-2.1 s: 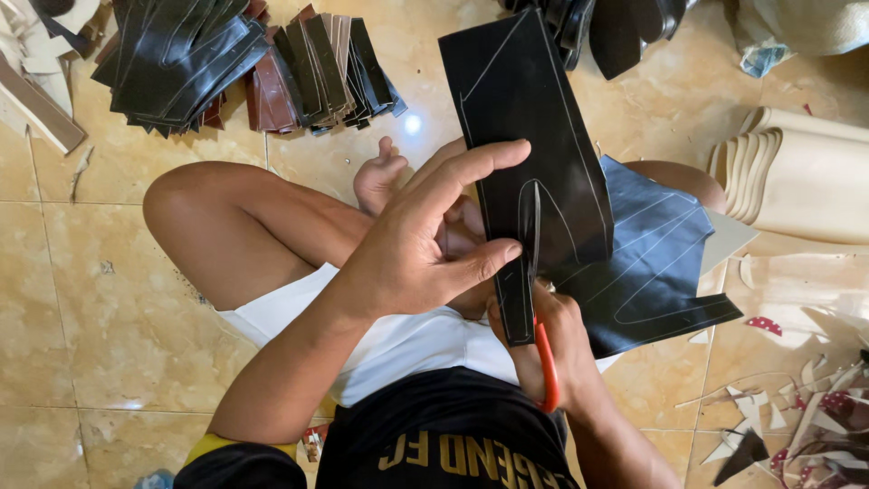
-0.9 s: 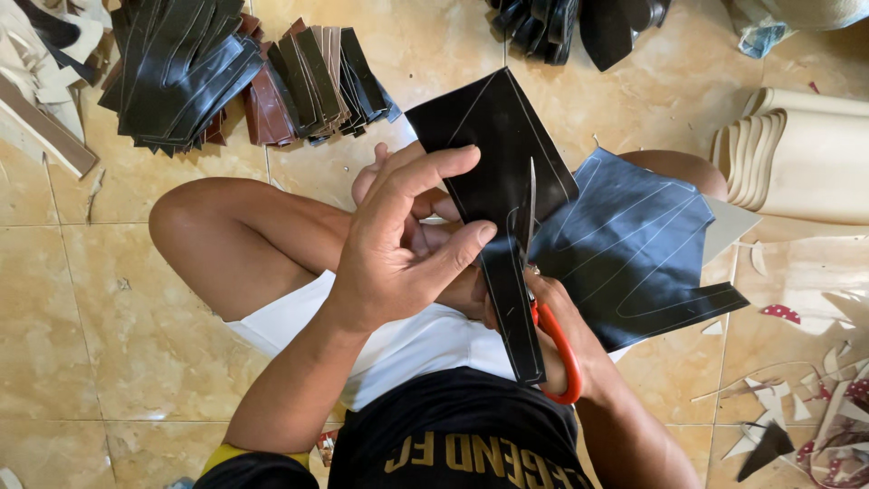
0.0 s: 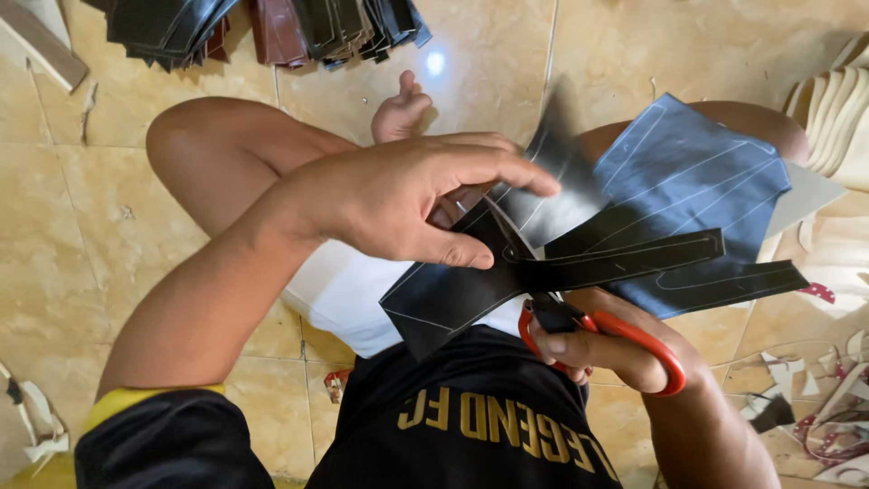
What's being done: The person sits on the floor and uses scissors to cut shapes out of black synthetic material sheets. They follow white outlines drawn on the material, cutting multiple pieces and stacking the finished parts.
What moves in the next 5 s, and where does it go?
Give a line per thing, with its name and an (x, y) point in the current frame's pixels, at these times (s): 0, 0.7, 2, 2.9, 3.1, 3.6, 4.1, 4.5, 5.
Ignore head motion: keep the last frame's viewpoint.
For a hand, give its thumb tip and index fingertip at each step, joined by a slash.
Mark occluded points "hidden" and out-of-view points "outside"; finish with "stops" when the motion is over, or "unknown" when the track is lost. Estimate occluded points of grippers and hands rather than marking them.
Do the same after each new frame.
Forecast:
red-handled scissors: (546, 292) (578, 299) (584, 238) (584, 209) (569, 235) (579, 241) (605, 238) (576, 245) (558, 257)
black U-shaped leather piece: (468, 285) (536, 280) (566, 265) (555, 287) (499, 266) (501, 236) (505, 208) outside (494, 29)
left hand: (483, 266)/(553, 174) (528, 264)/(554, 148) (553, 219)/(546, 122) (549, 218)/(549, 125) (505, 165)/(498, 94) (551, 204)/(555, 178) (515, 154)/(514, 137) (460, 99)/(444, 57) (541, 188)/(544, 102)
right hand: (549, 349)/(549, 356) (574, 364)/(547, 329) (567, 245)/(535, 237) (550, 237)/(537, 227) (543, 267)/(540, 278) (555, 272)/(563, 258) (573, 247)/(575, 276) (547, 259)/(552, 273) (523, 263)/(537, 244)

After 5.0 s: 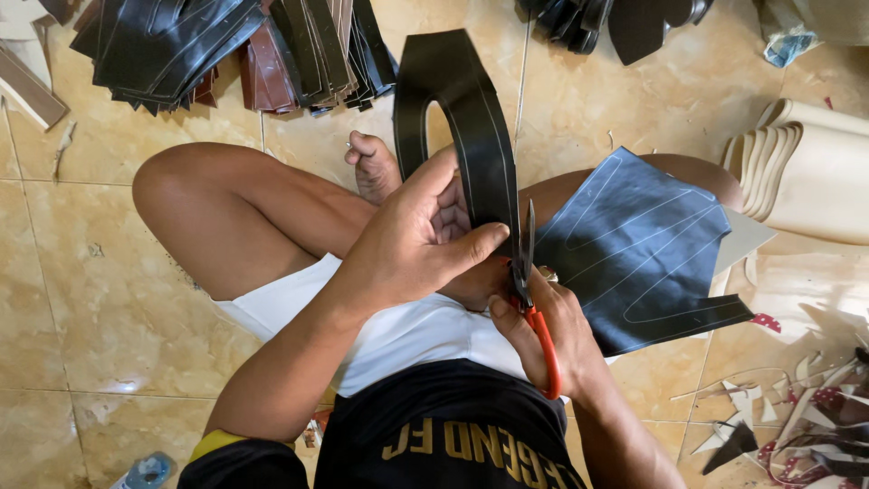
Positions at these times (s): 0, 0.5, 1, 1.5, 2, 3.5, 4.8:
red-handled scissors: (525, 296) (526, 294) (542, 283) (529, 304) (527, 300) (553, 262) (570, 296)
black U-shaped leather piece: (462, 109) (475, 115) (505, 119) (488, 218) (477, 184) (526, 231) (471, 276)
left hand: (507, 238)/(505, 166) (497, 225)/(492, 151) (521, 251)/(498, 140) (460, 194)/(413, 79) (475, 184)/(430, 103) (528, 256)/(529, 197) (463, 280)/(489, 233)
right hand: (494, 303)/(506, 284) (499, 300)/(506, 325) (503, 291)/(517, 290) (499, 329)/(510, 357) (500, 309)/(514, 313) (504, 290)/(520, 286) (561, 319)/(578, 337)

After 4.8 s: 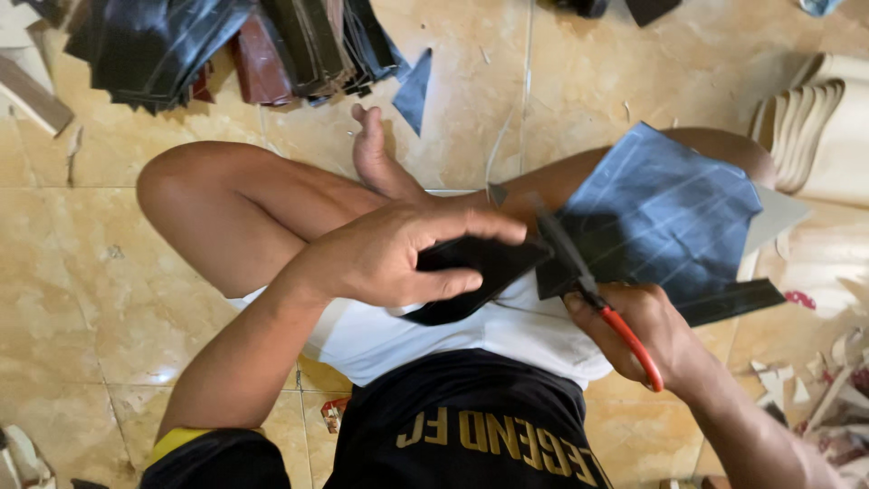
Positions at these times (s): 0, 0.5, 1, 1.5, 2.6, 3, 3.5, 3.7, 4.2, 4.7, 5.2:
red-handled scissors: (587, 285) (596, 291) (536, 279) (539, 287) (557, 297) (586, 289) (725, 291) (766, 337) (809, 404) (808, 428) outside
black U-shaped leather piece: (475, 269) (226, 32) (461, 125) (480, 143) (470, 183) outside (197, 25) stops
black leather sheet with white outlines: (659, 224) (659, 224) (659, 224) (659, 224) (659, 224) (659, 224) (659, 224) (656, 245) (676, 280) (679, 284) (705, 320)
left hand: (472, 272)/(498, 223) (141, 21)/outside (464, 173)/(444, 103) (478, 188)/(469, 131) (463, 204)/(474, 150) outside (527, 242)/(517, 184) (575, 283)/(549, 203) (601, 295)/(628, 227) (563, 303)/(596, 266) (602, 277)/(626, 177)
right hand: (577, 309)/(595, 328) (563, 300)/(562, 318) (511, 300)/(518, 300) (516, 300)/(537, 323) (544, 302)/(572, 314) (555, 294)/(565, 289) (690, 291)/(710, 316) (726, 323)/(736, 343) (724, 394)/(719, 381) (706, 384)/(731, 359) (779, 357)/(785, 351)

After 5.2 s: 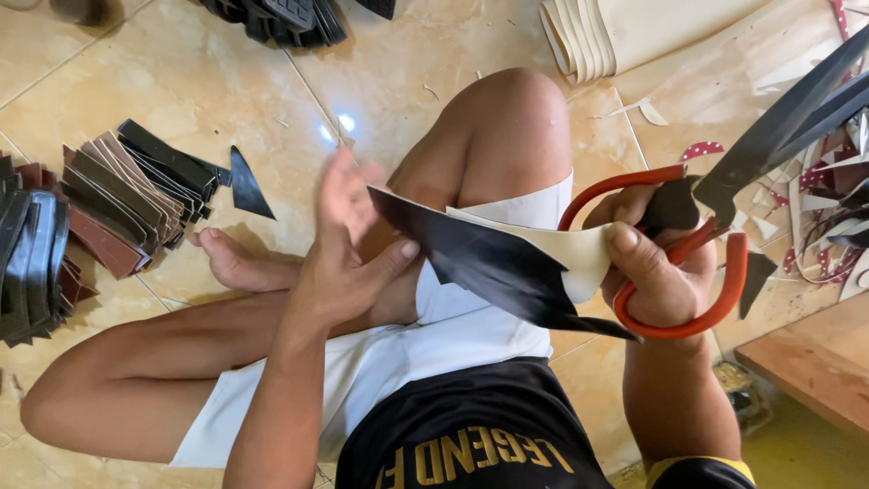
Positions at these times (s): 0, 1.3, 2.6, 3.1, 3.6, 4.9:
red-handled scissors: (720, 190) (733, 289) (532, 333) (534, 338) (528, 336) (506, 315)
black leather sheet with white outlines: (489, 265) (460, 191) (426, 210) (422, 208) (411, 213) (399, 218)
left hand: (421, 264)/(376, 169) (363, 118)/(344, 104) (455, 290)/(441, 250) (458, 292)/(450, 257) (431, 276)/(422, 247) (418, 279)/(414, 250)
right hand: (624, 232)/(627, 222) (711, 324)/(714, 325) (527, 365)/(528, 350) (529, 367)/(528, 358) (520, 359)/(533, 362) (513, 362)/(508, 339)

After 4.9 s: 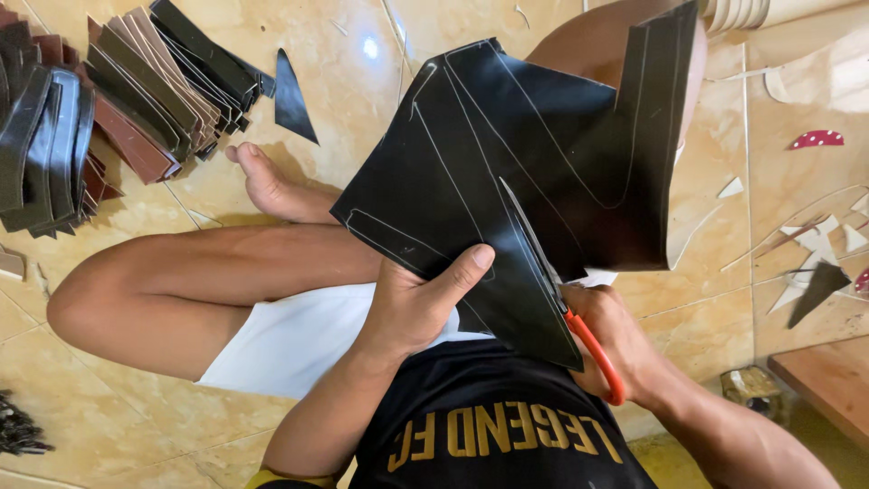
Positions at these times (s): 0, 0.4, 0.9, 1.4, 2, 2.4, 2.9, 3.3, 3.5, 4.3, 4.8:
red-handled scissors: (558, 296) (551, 267) (556, 257) (551, 215) (604, 143) (494, 224) (464, 229) (463, 269) (464, 259) (462, 247) (468, 248)
black leather sheet with white outlines: (489, 183) (483, 204) (457, 220) (457, 236) (242, 206) (297, 119) (273, 125) (267, 88) (273, 98) (301, 135) (278, 154)
left hand: (484, 251)/(483, 215) (476, 251)/(471, 203) (478, 262)/(482, 219) (477, 285)/(490, 249) (322, 359)/(245, 288) (371, 206)/(332, 166) (371, 201)/(319, 157) (344, 250)/(263, 114) (361, 265)/(262, 140) (353, 253)/(253, 123) (311, 231)/(205, 93)
right hand: (556, 346)/(554, 321) (543, 302)/(534, 261) (546, 285)/(551, 282) (540, 243)/(556, 250) (481, 226)/(469, 223) (458, 256)/(453, 240) (434, 261)/(444, 254) (439, 304)/(449, 279) (439, 293)/(450, 260) (436, 286)/(449, 280) (455, 281)/(470, 285)

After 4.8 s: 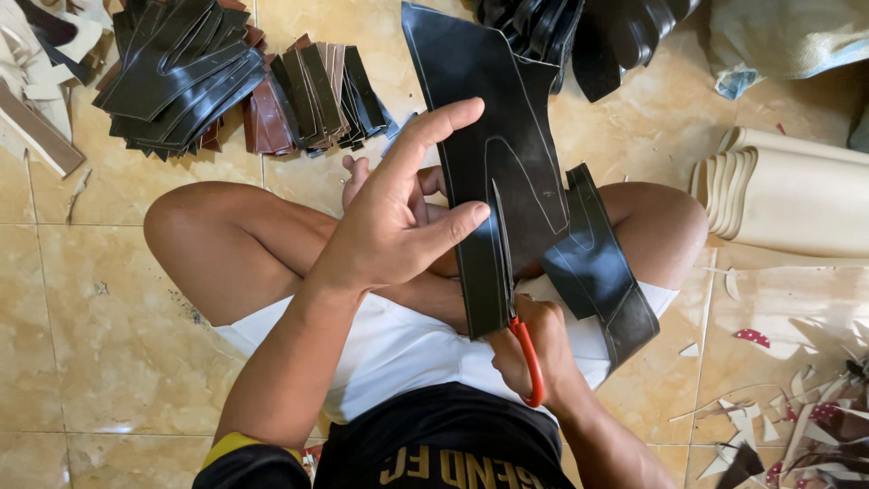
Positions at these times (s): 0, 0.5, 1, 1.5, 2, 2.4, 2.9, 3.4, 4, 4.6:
red-handled scissors: (511, 299) (521, 279) (526, 283) (532, 300) (512, 349) (529, 327) (523, 311) (532, 285) (519, 269) (545, 309)
black leather sheet with white outlines: (496, 163) (498, 171) (501, 216) (490, 259) (497, 298) (519, 255) (508, 254) (519, 273) (516, 293) (463, 338)
left hand: (483, 217)/(474, 113) (499, 240)/(481, 138) (488, 213)/(489, 179) (434, 292)/(466, 274) (469, 327)/(517, 236) (486, 313)/(489, 204) (479, 269)/(466, 187) (498, 280)/(486, 204) (494, 275)/(488, 205) (435, 310)/(480, 266)
right hand: (492, 320)/(498, 330) (487, 310)/(500, 301) (500, 320)/(509, 281) (535, 345)/(516, 356) (532, 403)/(525, 407) (531, 399)/(501, 376) (500, 363)/(504, 385) (514, 289)/(497, 277) (480, 305)/(477, 281) (538, 350)/(534, 331)

